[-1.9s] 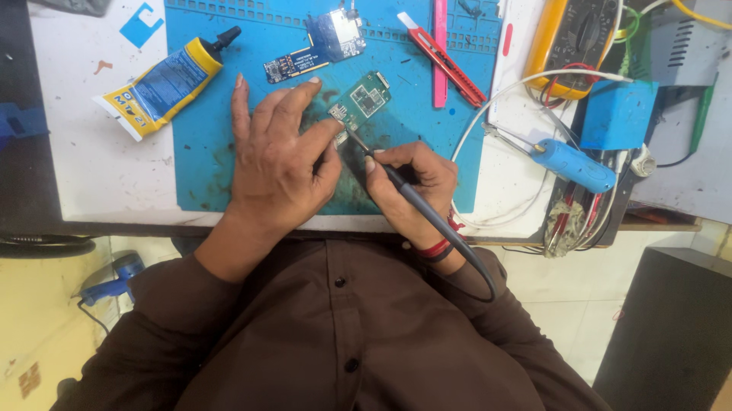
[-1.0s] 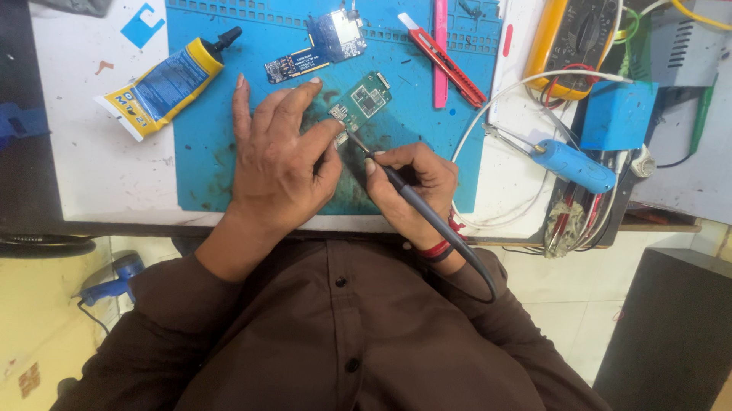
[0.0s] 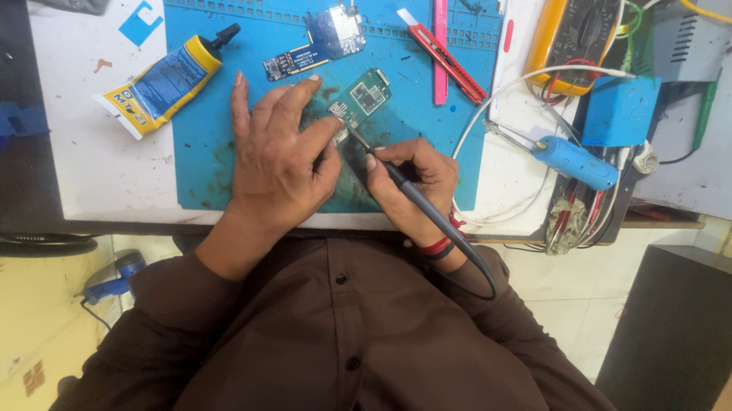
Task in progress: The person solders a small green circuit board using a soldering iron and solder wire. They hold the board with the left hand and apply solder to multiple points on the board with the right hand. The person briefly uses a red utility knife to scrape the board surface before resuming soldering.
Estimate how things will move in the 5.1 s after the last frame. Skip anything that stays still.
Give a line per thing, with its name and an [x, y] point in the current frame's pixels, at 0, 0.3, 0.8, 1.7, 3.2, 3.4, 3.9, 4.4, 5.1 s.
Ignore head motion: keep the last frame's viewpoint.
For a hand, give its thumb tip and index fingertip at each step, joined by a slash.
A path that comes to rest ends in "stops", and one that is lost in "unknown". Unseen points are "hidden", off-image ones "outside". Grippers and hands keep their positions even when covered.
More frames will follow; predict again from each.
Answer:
small green circuit board: [357, 105] [354, 106] [348, 105] [347, 101] [352, 103] [355, 112] [337, 117] stops
dark grey soldering iron: [406, 187] [417, 185] [410, 172] [411, 191] [435, 184] [441, 176] [425, 188] [411, 181] [407, 180]
left hand: [333, 145]/[335, 128] [328, 134]/[323, 91] [335, 141]/[341, 111] [344, 149]/[344, 130] [323, 132]/[356, 95] [332, 132]/[374, 82] [348, 145]/[338, 104] [343, 137]/[338, 117] [342, 134]/[338, 118]
right hand: [373, 160]/[380, 156] [387, 143]/[386, 123] [379, 135]/[385, 103] [375, 156]/[385, 152] [407, 151]/[418, 146] [411, 142]/[422, 140] [391, 153]/[400, 146] [376, 147]/[385, 146] [374, 148]/[383, 146]

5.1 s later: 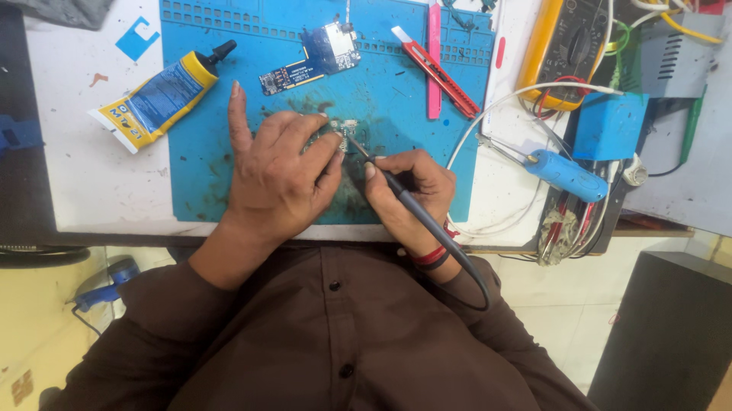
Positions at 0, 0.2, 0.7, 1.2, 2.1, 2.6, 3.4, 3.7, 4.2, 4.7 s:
small green circuit board: [332, 135] [333, 134] [333, 135] [333, 135] [334, 138] [330, 142] [323, 150] stops
dark grey soldering iron: [405, 198] [404, 196] [405, 196] [405, 195] [416, 212] [314, 223] hidden hidden hidden hidden
left hand: [340, 154]/[336, 138] [340, 155]/[336, 140] [339, 154]/[336, 138] [340, 153]/[336, 138] [337, 163]/[334, 148] [269, 188]/[264, 182] outside outside outside [296, 169]/[283, 132]
right hand: [371, 166]/[381, 165] [370, 165]/[378, 163] [370, 163]/[379, 159] [371, 164]/[380, 160] [388, 183]/[387, 172] [273, 218]/[272, 172] [384, 224]/[389, 218] [374, 222]/[379, 216] [361, 237]/[366, 212] [387, 161]/[400, 139]

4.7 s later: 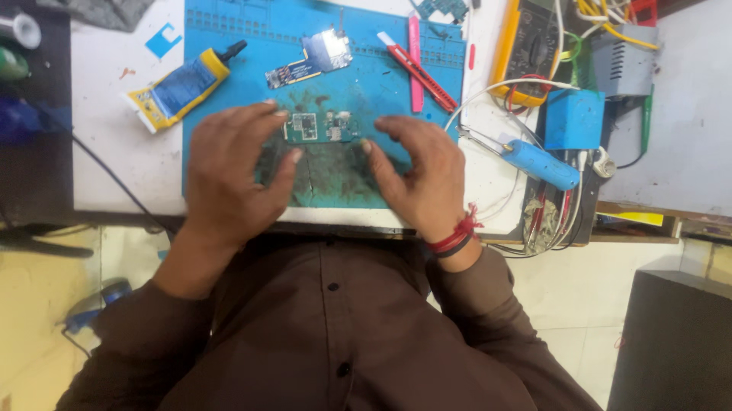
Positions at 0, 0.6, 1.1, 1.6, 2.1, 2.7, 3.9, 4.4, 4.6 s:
red utility knife: [420, 75] [412, 49] [406, 159] [396, 170] [399, 164] [382, 166] stops
left hand: [291, 155]/[279, 118] [335, 155]/[328, 115] [333, 152]/[325, 113] [329, 149]/[326, 118] stops
right hand: [371, 147]/[381, 126] [408, 48]/[411, 26] [403, 146]/[412, 102] [376, 137]/[384, 130] [364, 138]/[367, 128] [347, 132]/[352, 119] [347, 135]/[348, 124] stops

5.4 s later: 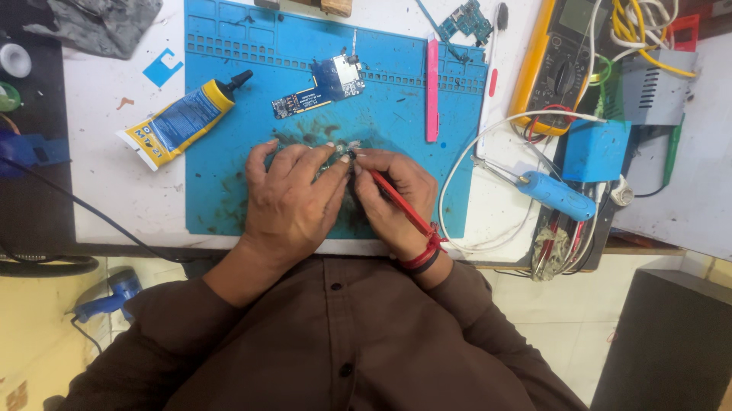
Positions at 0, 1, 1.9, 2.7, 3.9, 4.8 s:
small green circuit board: [336, 155] [335, 172] [335, 172] [335, 172] [333, 161] [332, 160]
dark grey soldering iron: hidden hidden hidden [452, 156] [416, 215] [410, 217]
red utility knife: [397, 200] [401, 92] stops
left hand: [343, 179]/[343, 158] [217, 125]/[181, 88] [88, 63]/[61, 36] [410, 340]/[422, 257] [342, 184]/[337, 168] [337, 180]/[337, 162]
right hand: [356, 159]/[358, 148] [365, 207]/[376, 193] [379, 206]/[383, 200] [435, 132]/[447, 107] [381, 181]/[392, 172] [373, 186]/[383, 184]

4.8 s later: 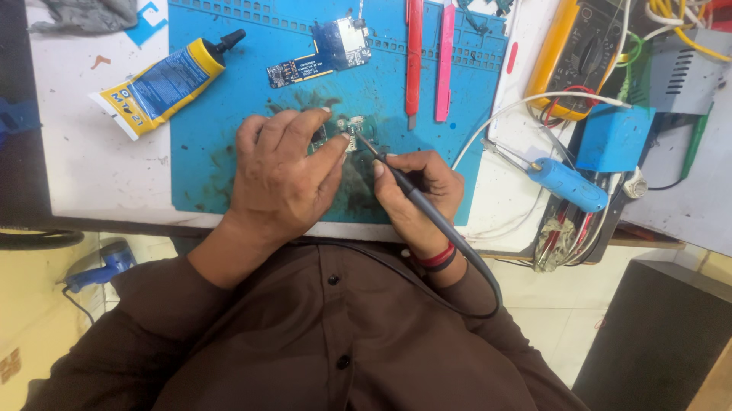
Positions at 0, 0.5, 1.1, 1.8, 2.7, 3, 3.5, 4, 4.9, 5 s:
right hand: [380, 164]/[390, 162] [376, 164]/[387, 160] [374, 158]/[385, 153] [376, 163]/[386, 158] [372, 156]/[382, 149] [378, 161]/[387, 157] stops

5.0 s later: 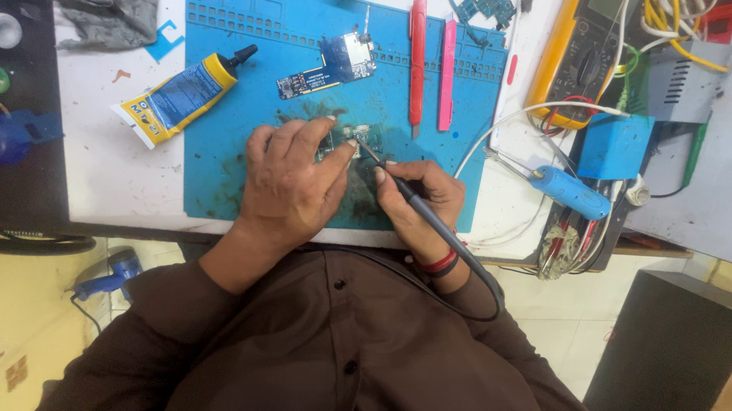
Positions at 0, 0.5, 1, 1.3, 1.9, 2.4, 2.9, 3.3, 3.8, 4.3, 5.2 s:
left hand: [345, 165]/[350, 143] [346, 165]/[350, 143] [346, 167]/[350, 145] [354, 174]/[355, 143] [362, 181]/[358, 158] [354, 161]/[351, 142] stops
right hand: [381, 173]/[390, 168] [384, 171]/[393, 168] [378, 163]/[387, 160] [386, 161]/[395, 157] [381, 171]/[390, 165] [378, 164]/[388, 160] [380, 163]/[388, 158] [377, 155]/[387, 152] [379, 162]/[387, 160] [374, 161]/[383, 159] [375, 154]/[383, 152]

